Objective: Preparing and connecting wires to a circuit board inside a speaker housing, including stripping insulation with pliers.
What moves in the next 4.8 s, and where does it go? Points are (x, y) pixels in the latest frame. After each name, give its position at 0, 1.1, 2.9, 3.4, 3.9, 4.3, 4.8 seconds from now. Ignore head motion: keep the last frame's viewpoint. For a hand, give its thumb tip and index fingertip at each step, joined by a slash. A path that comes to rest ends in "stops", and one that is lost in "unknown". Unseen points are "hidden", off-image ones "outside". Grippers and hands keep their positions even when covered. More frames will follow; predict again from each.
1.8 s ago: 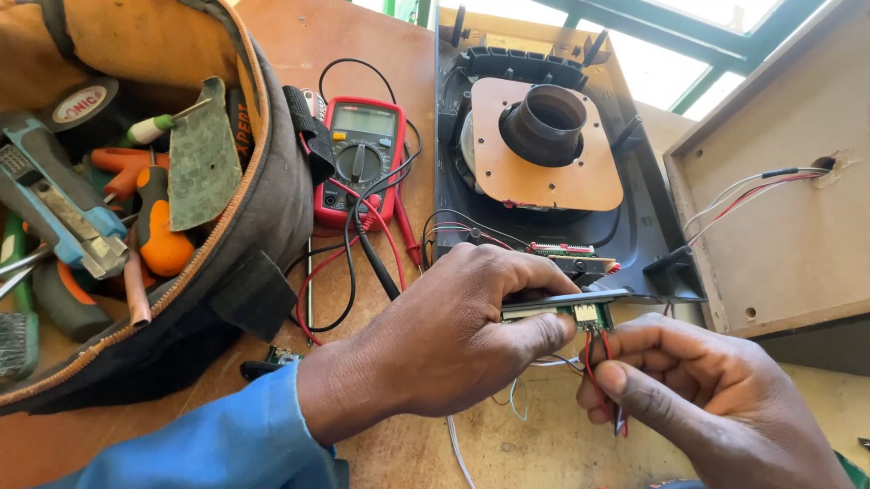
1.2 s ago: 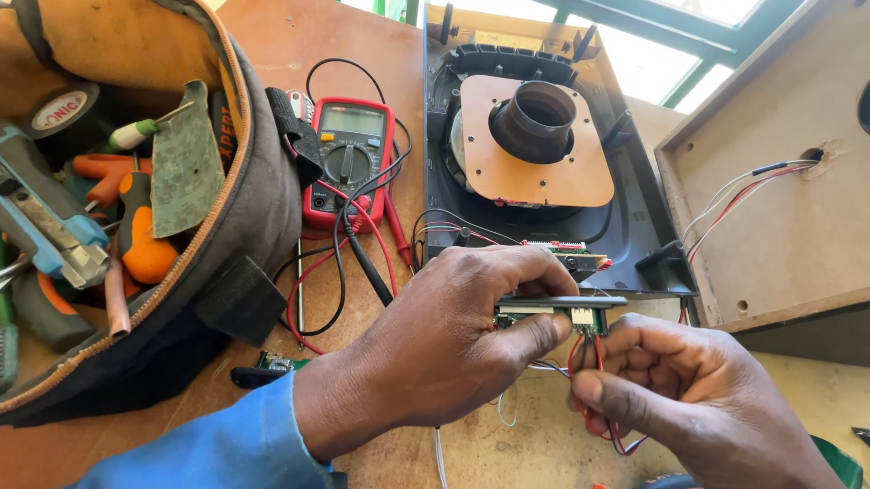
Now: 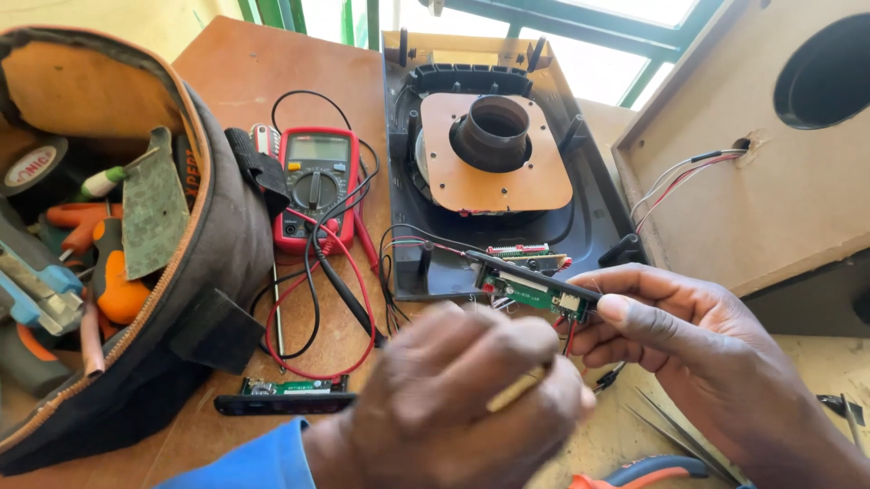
green circuit board with black faceplate: (533, 285) (450, 261) hidden (524, 336) (485, 284) (522, 290) (517, 290)
orange-handled cutting pliers: (631, 475) (631, 475) (631, 475) (631, 475) outside (638, 447) (640, 388)
bundle of red, white and black wires: (587, 356) hidden hidden (556, 387) (543, 369) (566, 365) (558, 353)
left hand: (581, 378)/(559, 367) (507, 317)/(519, 310) unknown

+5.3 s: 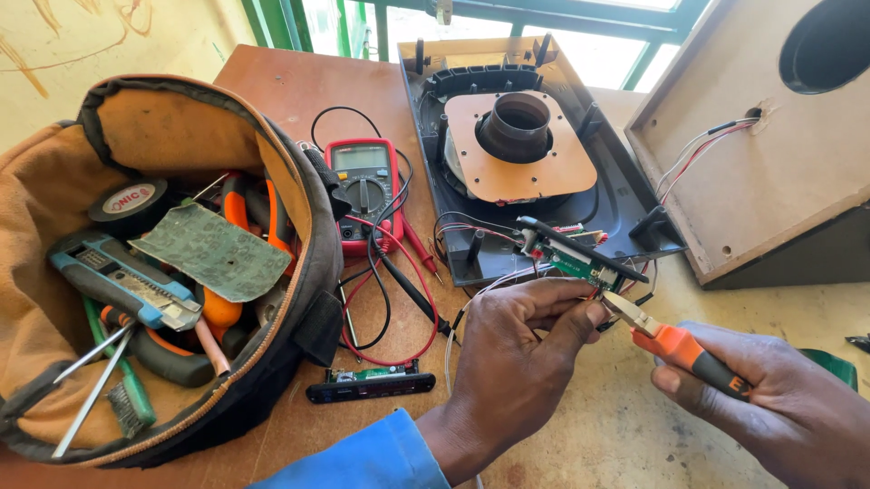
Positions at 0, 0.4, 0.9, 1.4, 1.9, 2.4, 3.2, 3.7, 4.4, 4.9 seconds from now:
green circuit board with black faceplate: (579, 255) (578, 259) (574, 252) (575, 250) (577, 246) (559, 260) stops
orange-handled cutting pliers: (676, 348) (672, 342) (668, 336) (668, 340) (662, 341) (660, 341) (707, 373) (731, 382) stops
bundle of red, white and black wires: (606, 312) (602, 313) (599, 313) (600, 311) (599, 308) (599, 317) (686, 382) (737, 391) (747, 383) (689, 378)
left hand: (605, 305)/(607, 300) (606, 308)/(611, 309) (603, 308)/(608, 300) (602, 314)/(604, 292) (602, 318)/(605, 287) (606, 321)/(605, 261) outside outside (691, 382)/(694, 338) (729, 477)/(717, 424)
right hand: (652, 368)/(680, 405) (649, 361)/(669, 394) (650, 360)/(628, 365) (652, 364)/(620, 368) (651, 362)/(688, 406) (644, 360)/(659, 399) (687, 405)/(739, 381) (703, 403)/(714, 378) (758, 409)/(781, 445) (622, 439)/(633, 426)

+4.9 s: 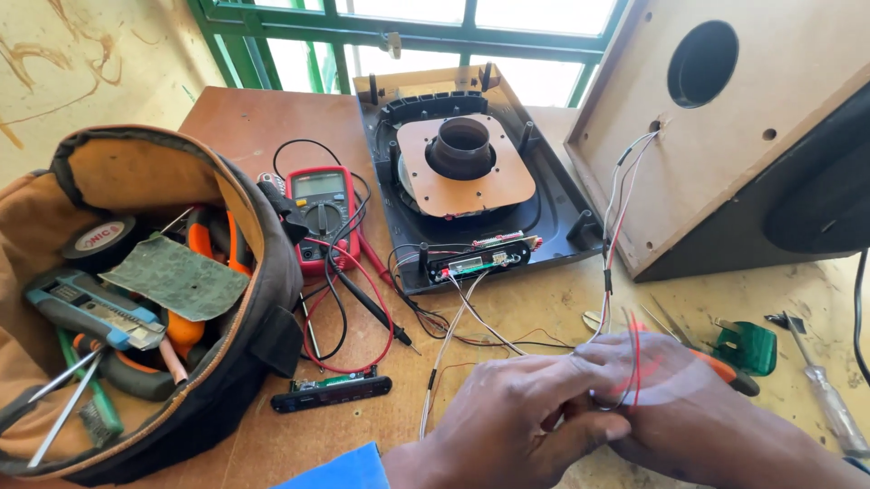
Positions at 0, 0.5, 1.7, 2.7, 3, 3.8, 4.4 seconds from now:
bundle of red, white and black wires: (609, 356) (607, 386) (600, 350) (589, 311) (602, 304) (620, 306) (584, 333)
left hand: (625, 432)/(622, 390) (625, 487)/(638, 476) (614, 399)/(589, 390) (507, 271)/(494, 225) (572, 373)/(569, 320) (529, 292)/(530, 311) (530, 294)/(522, 323)
right hand: (564, 419)/(575, 407) (606, 395)/(582, 345) (587, 380)/(585, 331) (604, 293)/(567, 299) (619, 284)/(584, 289) (654, 279)/(623, 277) (606, 327)/(587, 309)

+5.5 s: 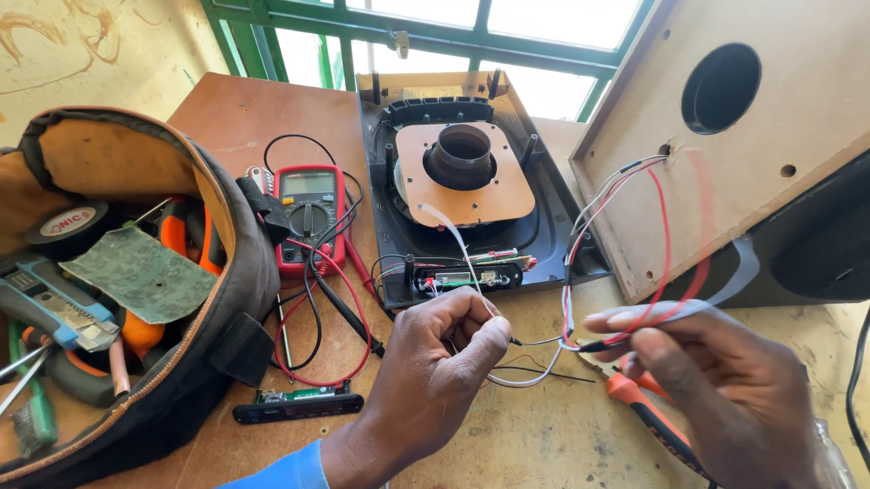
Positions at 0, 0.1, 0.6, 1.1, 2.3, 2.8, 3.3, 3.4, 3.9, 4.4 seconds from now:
bundle of red, white and black wires: (591, 345) (595, 348) (551, 399) (552, 387) (553, 391) (535, 363) (552, 381) (548, 389) (541, 392) (547, 374)
left hand: (506, 325)/(490, 356) (501, 323)/(490, 351) (496, 315)/(503, 328) (507, 336)/(513, 345) (532, 369)/(542, 374) (513, 332)/(517, 341) (542, 361)/(539, 370) (539, 360)/(537, 371) (535, 363)/(533, 374) (529, 358)/(541, 366)
right hand: (641, 338)/(612, 335) (659, 351)/(634, 345) (564, 473)/(570, 469) (565, 448)/(560, 403) (602, 359)/(592, 355) (629, 396)/(641, 407) (562, 399)/(565, 368) (563, 394)/(564, 373) (544, 408)/(543, 378) (561, 384)/(565, 372)

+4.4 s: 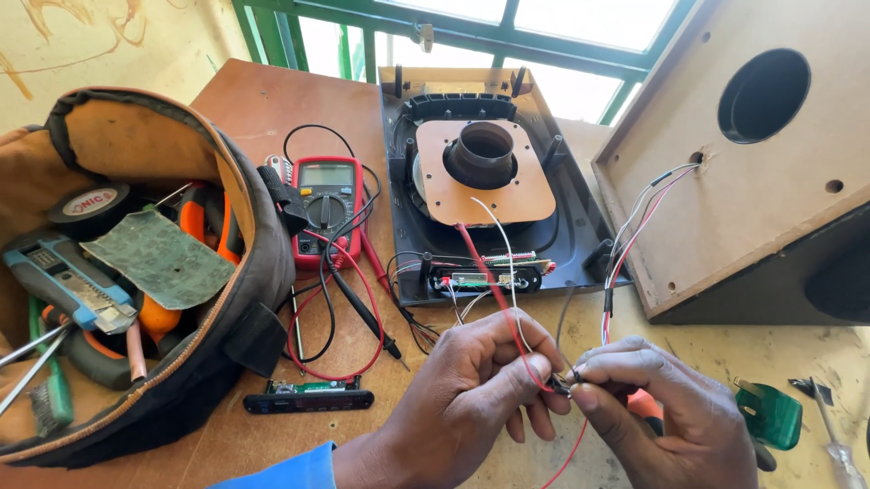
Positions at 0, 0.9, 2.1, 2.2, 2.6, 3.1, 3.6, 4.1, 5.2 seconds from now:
orange-handled cutting pliers: (644, 405) (644, 405) (644, 405) (658, 400) (680, 353) stops
bundle of red, white and black wires: (563, 382) (578, 383) (669, 457) (685, 468) (667, 466) outside (589, 451) (599, 439) (547, 460)
left hand: (546, 365)/(558, 374) (568, 380)/(564, 382) (648, 481)/(669, 460) (643, 484)/(672, 468) outside outside outside outside outside
right hand: (576, 392)/(581, 380) (586, 406)/(589, 416) (686, 454)/(677, 374) (668, 476)/(661, 384) (714, 412)/(703, 356) outside outside/(708, 480) outside outside

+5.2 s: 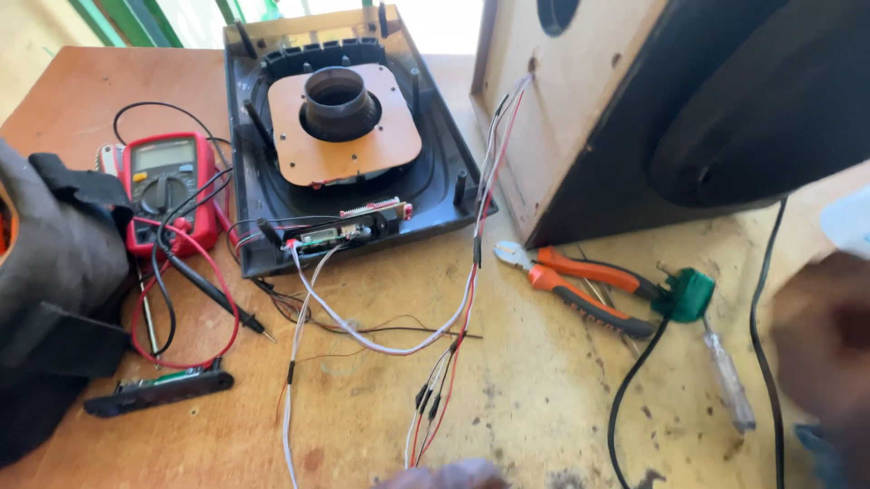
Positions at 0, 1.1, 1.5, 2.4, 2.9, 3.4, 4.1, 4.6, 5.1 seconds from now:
bundle of red, white and black wires: (428, 402) (444, 405) (450, 411) (481, 426) (502, 441) (500, 439) outside (564, 474) (552, 456)
green power plug with black cord: (685, 295) (685, 295) (685, 295) (685, 295) (685, 295) outside outside outside hidden
left hand: (498, 478)/(504, 477) (515, 462)/(517, 475) (518, 464)/(518, 479) outside outside outside outside outside outside
right hand: (721, 332)/(716, 327) (545, 469)/(541, 445) (543, 460)/(546, 446) (769, 465)/(773, 462) (744, 370)/(772, 306) outside outside outside outside

